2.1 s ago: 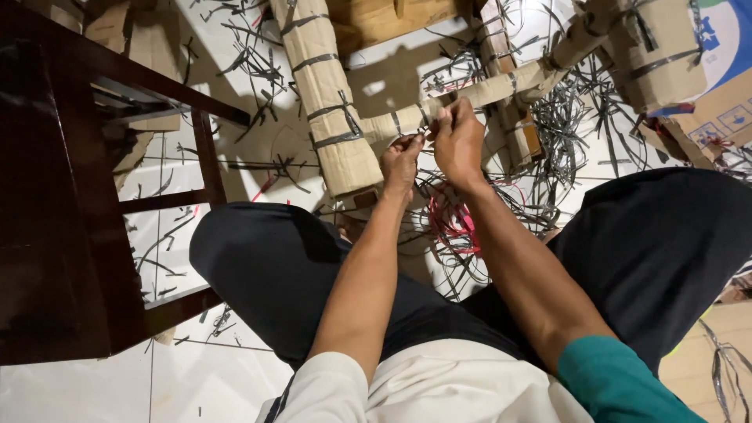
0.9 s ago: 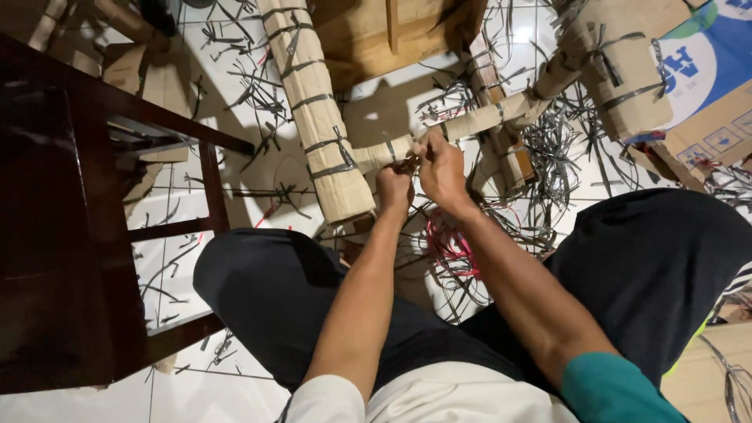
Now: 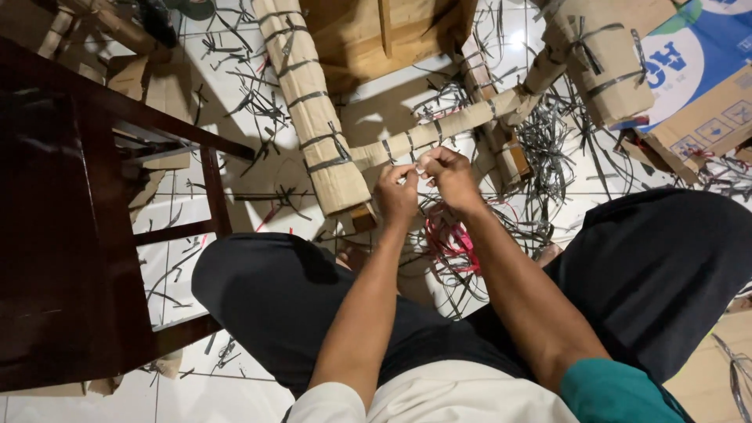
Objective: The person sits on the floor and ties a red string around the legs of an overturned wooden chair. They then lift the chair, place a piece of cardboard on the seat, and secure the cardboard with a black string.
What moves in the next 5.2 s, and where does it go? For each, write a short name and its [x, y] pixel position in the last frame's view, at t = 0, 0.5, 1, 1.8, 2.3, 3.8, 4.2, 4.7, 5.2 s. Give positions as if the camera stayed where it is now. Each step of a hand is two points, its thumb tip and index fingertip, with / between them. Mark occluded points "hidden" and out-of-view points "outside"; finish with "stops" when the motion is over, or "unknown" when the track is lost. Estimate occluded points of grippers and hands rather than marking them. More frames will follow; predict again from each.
pink utility cutter: [465, 243] [465, 243] [465, 243] [465, 243] [465, 243] [465, 243] [474, 172] [428, 173] hidden
left hand: [413, 172]/[415, 170] [411, 162]/[412, 163] [408, 163]/[407, 163] [411, 167]/[402, 158] [408, 169]/[410, 173] [422, 157]/[419, 158] [415, 173]/[430, 173] [416, 178]/[430, 182] [443, 176]/[455, 180]
right hand: [426, 160]/[425, 164] [426, 164]/[422, 164] [418, 158]/[414, 161] [418, 159]/[416, 153] [424, 144]/[427, 149] [482, 238]/[481, 233] [476, 186]/[474, 181] [445, 179]/[440, 181] [452, 205]/[452, 207]

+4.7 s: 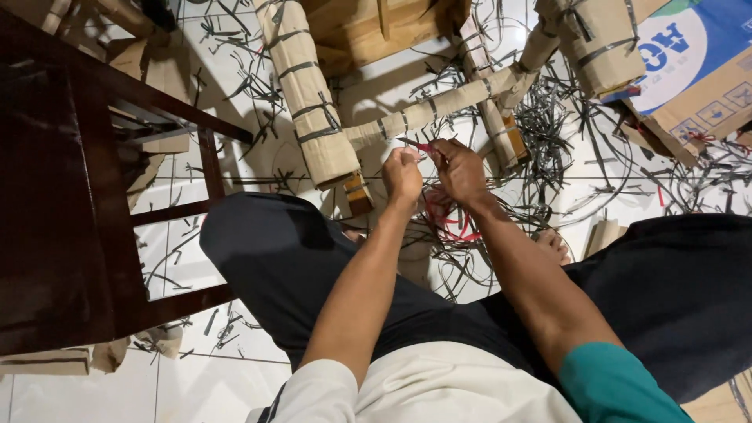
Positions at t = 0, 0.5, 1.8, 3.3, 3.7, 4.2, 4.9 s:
orange-brown wooden chair: [394, 33] [394, 33] [394, 33] outside outside stops
pink utility cutter: [418, 147] hidden [481, 272] stops
left hand: [407, 155]/[421, 159] [434, 152]/[446, 156] [449, 125]/[434, 110] [341, 104]/[298, 103] [341, 99]/[292, 100] [340, 100]/[285, 100] [333, 51]/[288, 59]
right hand: [437, 157]/[432, 159] [443, 182]/[444, 185] [512, 125]/[509, 127] [544, 32]/[599, 9] [544, 42]/[595, 14] [537, 31]/[581, 21] [538, 38]/outside

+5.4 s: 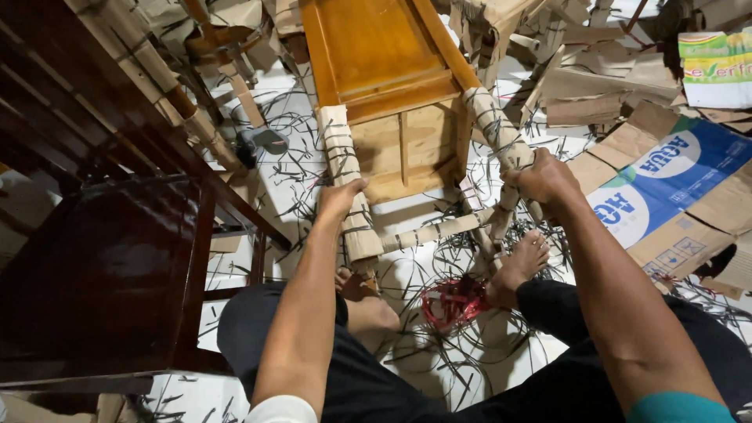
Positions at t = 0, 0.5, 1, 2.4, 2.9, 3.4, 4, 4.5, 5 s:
orange-brown wooden chair: [404, 120] [402, 107] [407, 101] [459, 98] [456, 99] [454, 111] [449, 124] [435, 127] [416, 127]
left hand: [368, 186]/[348, 191] [373, 199]/[364, 203] [382, 201]/[365, 209] [379, 208]/[361, 199] [388, 219]/[356, 199] [382, 222]/[360, 209] [373, 238]/[343, 227] [349, 211]/[328, 213] [413, 162]/[372, 181]
right hand: [500, 188]/[528, 169] [505, 190]/[533, 172] [516, 196]/[548, 174] [516, 238]/[561, 221] [512, 248]/[560, 232] [546, 236]/[582, 222] [523, 198]/[542, 190] [493, 221]/[512, 205] [465, 243]/[479, 235]

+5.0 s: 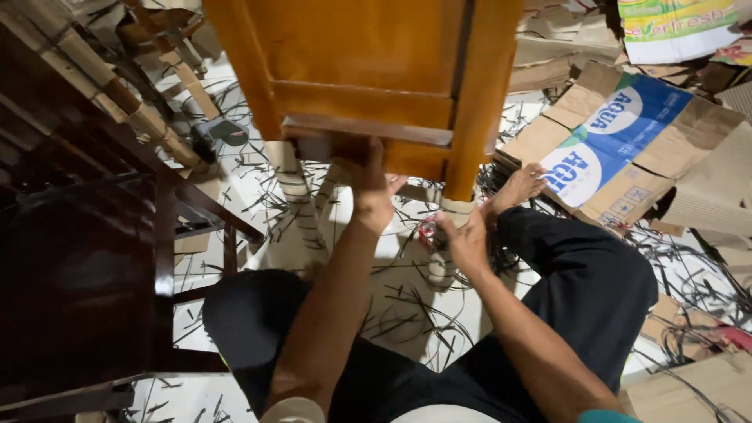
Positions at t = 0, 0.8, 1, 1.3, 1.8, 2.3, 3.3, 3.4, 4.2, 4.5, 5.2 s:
orange-brown wooden chair: [376, 100] [378, 108] [376, 102] [367, 115] [371, 112] [366, 95] [385, 86] [384, 84] [379, 77] [365, 75] [346, 89]
left hand: [375, 134]/[337, 159] [309, 140]/[297, 139] [294, 155]/[286, 154] [288, 173]/[283, 168] [307, 183]/[309, 177] [324, 191]/[316, 180] [279, 137]/[286, 140] [272, 134]/[283, 135] [327, 127]/[302, 146] [299, 106]/[285, 123] [322, 131]/[310, 144]
right hand: [436, 211]/[448, 202] [384, 242]/[387, 238] [373, 238]/[378, 224] [356, 243]/[367, 226] [425, 203]/[421, 203] [517, 91]/[515, 95] [505, 106]/[515, 109] [501, 118]/[512, 120] [487, 71]/[463, 93] [454, 71]/[434, 93] [426, 68]/[405, 89]

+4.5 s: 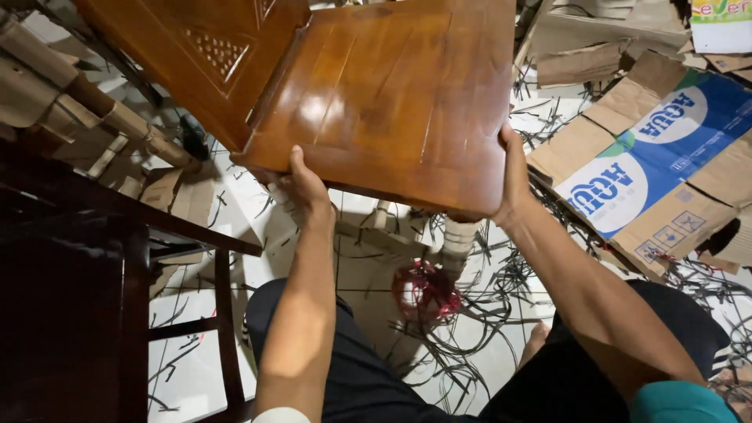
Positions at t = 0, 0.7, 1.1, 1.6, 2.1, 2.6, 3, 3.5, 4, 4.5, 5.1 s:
orange-brown wooden chair: [376, 106] [352, 112] [328, 122] [318, 134] [308, 150] [298, 128] [302, 119] [307, 119] [333, 135] [349, 142] [406, 136]
bundle of red string: [425, 293] [425, 293] [425, 293] [425, 293] [425, 293] [409, 308] [407, 318] [453, 371] [448, 363] stops
left hand: [292, 141]/[276, 154] [322, 162]/[308, 169] [292, 164]/[303, 169] [241, 171]/[250, 170] [245, 173]/[253, 168] [236, 149]/[247, 163] [240, 148]/[247, 163] [248, 154]/[257, 167] [247, 189]/[247, 199] [248, 185]/[251, 188] [296, 144]/[301, 153]
right hand: [498, 120]/[465, 131] [460, 117]/[427, 123] [431, 135]/[390, 132] [381, 171]/[370, 163] [385, 185]/[363, 210] [412, 285]/[400, 261] [426, 322]/[411, 295] [443, 323]/[448, 323] [449, 106]/[418, 112] [455, 133]/[431, 144] [513, 193]/[476, 194]

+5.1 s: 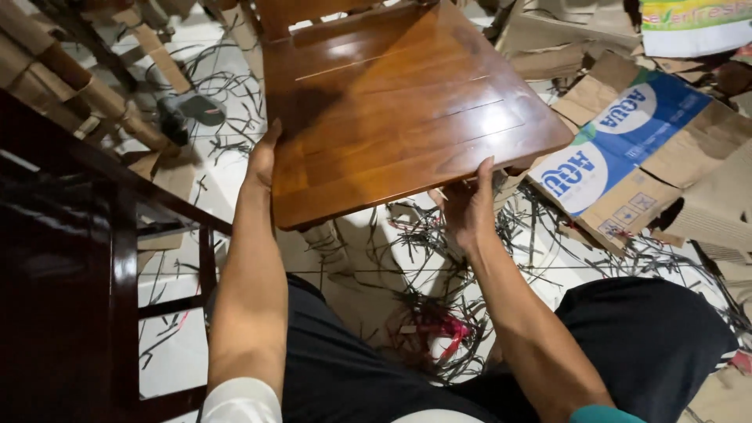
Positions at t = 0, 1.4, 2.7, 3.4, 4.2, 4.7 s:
orange-brown wooden chair: [394, 112] [381, 91] [362, 107] stops
flattened AQUA cardboard box: [617, 147] [617, 147] [617, 147] [617, 147] [600, 163] [647, 140]
left hand: [292, 109]/[293, 124] [269, 140]/[263, 139] [386, 231]/[385, 222] [488, 197]/[482, 188] [503, 213]/[492, 198] [522, 208]/[515, 188]
right hand: [496, 151]/[460, 162] [518, 119]/[538, 109] [594, 192]/[586, 174] [605, 209]/[610, 205] [566, 218]/[572, 222] [706, 157]/[710, 162]

